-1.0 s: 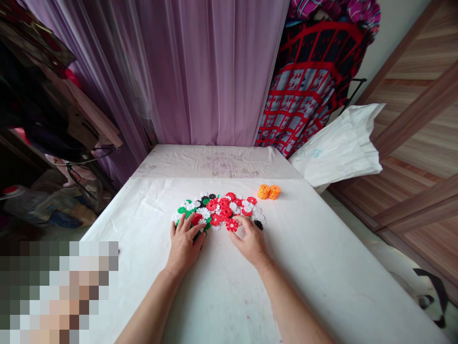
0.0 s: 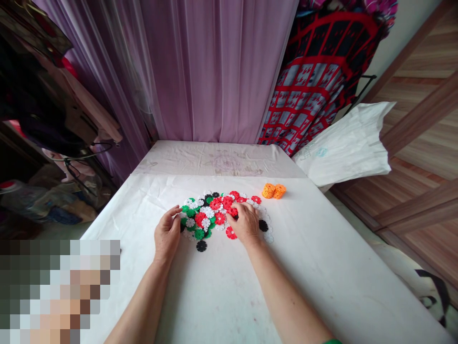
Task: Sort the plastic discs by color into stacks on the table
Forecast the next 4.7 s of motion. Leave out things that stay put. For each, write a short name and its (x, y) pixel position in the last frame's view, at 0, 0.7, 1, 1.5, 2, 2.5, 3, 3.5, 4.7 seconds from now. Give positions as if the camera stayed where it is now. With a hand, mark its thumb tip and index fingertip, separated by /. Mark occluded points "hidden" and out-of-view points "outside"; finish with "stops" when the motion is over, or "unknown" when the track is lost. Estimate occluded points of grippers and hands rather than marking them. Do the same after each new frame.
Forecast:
red plastic disc: (233, 211) (233, 231) (233, 230) (231, 231) (231, 231) (231, 231) (231, 231) (231, 231) hidden
red plastic disc: hidden hidden hidden hidden hidden hidden (232, 216) (230, 215) (233, 230)
left hand: (178, 214)/(181, 209) (179, 215)/(182, 209) (180, 214)/(182, 210) (179, 214)/(182, 210) (189, 217)/(191, 211) (198, 223)/(198, 214) (199, 224)/(198, 213) (198, 223)/(197, 213) (196, 221)/(196, 213)
right hand: (229, 211)/(230, 208) (230, 233)/(231, 225) (230, 235)/(231, 224) (235, 234)/(232, 227) (237, 230)/(234, 226) (219, 222)/(218, 213) (227, 221)/(226, 214) (228, 219)/(229, 209) (230, 232)/(232, 220)

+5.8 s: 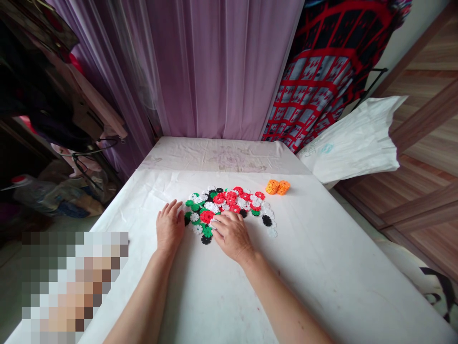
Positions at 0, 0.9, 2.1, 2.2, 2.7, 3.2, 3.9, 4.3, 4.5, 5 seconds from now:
red plastic disc: hidden (214, 214) (236, 225) (236, 225) (236, 226) (236, 226) (236, 226) (236, 226) (236, 226) hidden
red plastic disc: hidden hidden (235, 210) (235, 210) (235, 210) (234, 209) (233, 214) (233, 209) (234, 207) (237, 224)
right hand: (212, 230)/(209, 227) (214, 219)/(214, 203) (239, 229)/(238, 210) (239, 229)/(238, 210) (239, 213)/(235, 207) (234, 212)/(233, 207) (239, 211)/(236, 213) (231, 212)/(232, 213) (231, 211)/(232, 206) (238, 228)/(238, 223)

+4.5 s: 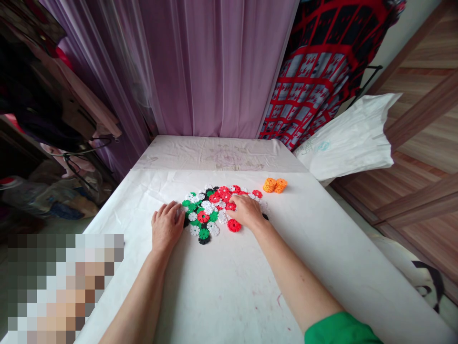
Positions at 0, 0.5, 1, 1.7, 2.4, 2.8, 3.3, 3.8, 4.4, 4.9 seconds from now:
red plastic disc: (231, 206) (235, 223) (234, 224) (234, 224) (234, 224) (234, 224) (234, 224) (234, 224) hidden hidden
red plastic disc: (203, 217) (203, 217) (203, 217) (203, 217) (203, 217) (203, 217) (204, 215) (242, 208) (235, 222) (235, 223)
right hand: (229, 210)/(230, 205) (236, 227)/(236, 222) (248, 231)/(243, 231) (247, 233)/(241, 235) (232, 226)/(235, 219) (229, 225)/(230, 216) (204, 223)/(204, 215) (238, 214)/(237, 204) (237, 227)/(235, 219) (232, 228)/(233, 220)

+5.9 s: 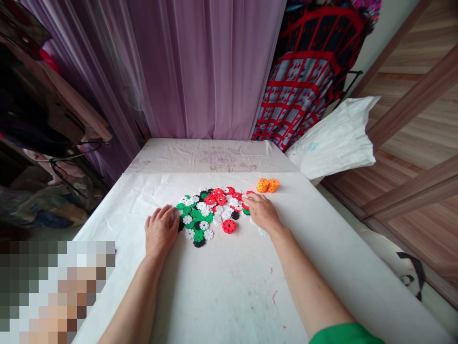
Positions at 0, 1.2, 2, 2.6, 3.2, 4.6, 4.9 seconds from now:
red plastic disc: (245, 205) (237, 218) (229, 226) stops
red plastic disc: (250, 193) (250, 193) (250, 193) (250, 193) (250, 193) (248, 195) (243, 203)
right hand: (251, 206)/(241, 202) (239, 221)/(240, 206) (250, 229)/(242, 232) (250, 221)/(242, 222) (253, 202)/(243, 199) (247, 198)/(249, 194) (241, 208)/(239, 201)

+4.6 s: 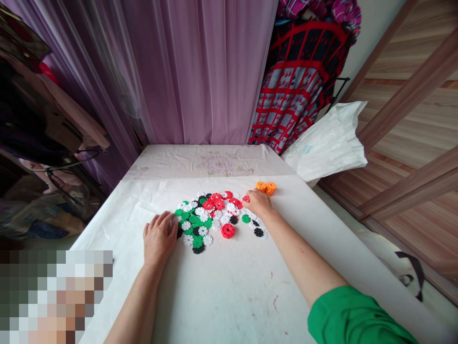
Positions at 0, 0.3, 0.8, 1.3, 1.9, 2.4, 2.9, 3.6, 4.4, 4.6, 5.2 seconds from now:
red plastic disc: (246, 199) (241, 207) (229, 228) (228, 230) (228, 230) (228, 230) (228, 230) (228, 230) hidden hidden hidden
red plastic disc: hidden hidden hidden hidden (234, 212) (234, 212) (232, 209) (233, 225) (229, 229) stops
right hand: (245, 201)/(247, 198) (239, 212)/(238, 205) (228, 232)/(227, 227) (246, 212)/(239, 208) (247, 217)/(241, 216) (241, 217)/(235, 216) (235, 216)/(230, 208) (233, 231)/(234, 222) (232, 235)/(231, 223) (232, 236)/(231, 225) (235, 200)/(238, 197)

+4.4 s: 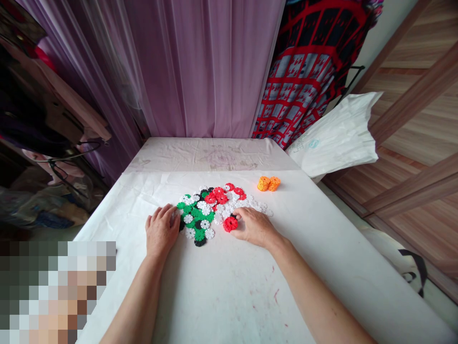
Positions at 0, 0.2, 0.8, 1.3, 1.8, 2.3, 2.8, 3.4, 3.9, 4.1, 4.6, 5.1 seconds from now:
red plastic disc: (238, 192) (238, 192) (239, 192) (237, 199) (232, 221) (230, 224) (230, 224) (230, 224) (230, 224) (230, 224) hidden hidden
red plastic disc: (243, 196) (243, 196) (243, 196) (243, 196) (243, 196) (243, 196) (243, 196) (243, 196) (246, 202) (236, 218) (231, 223) (231, 223)
right hand: (234, 229)/(233, 217) (233, 230)/(233, 220) (237, 194)/(240, 192) (236, 205)/(238, 198) (235, 227)/(232, 218) (249, 229)/(243, 229) (247, 229)/(241, 230) (239, 199)/(243, 195) (245, 207)/(247, 203) (237, 223)/(236, 215) (233, 228)/(234, 222) (239, 233)/(237, 224)

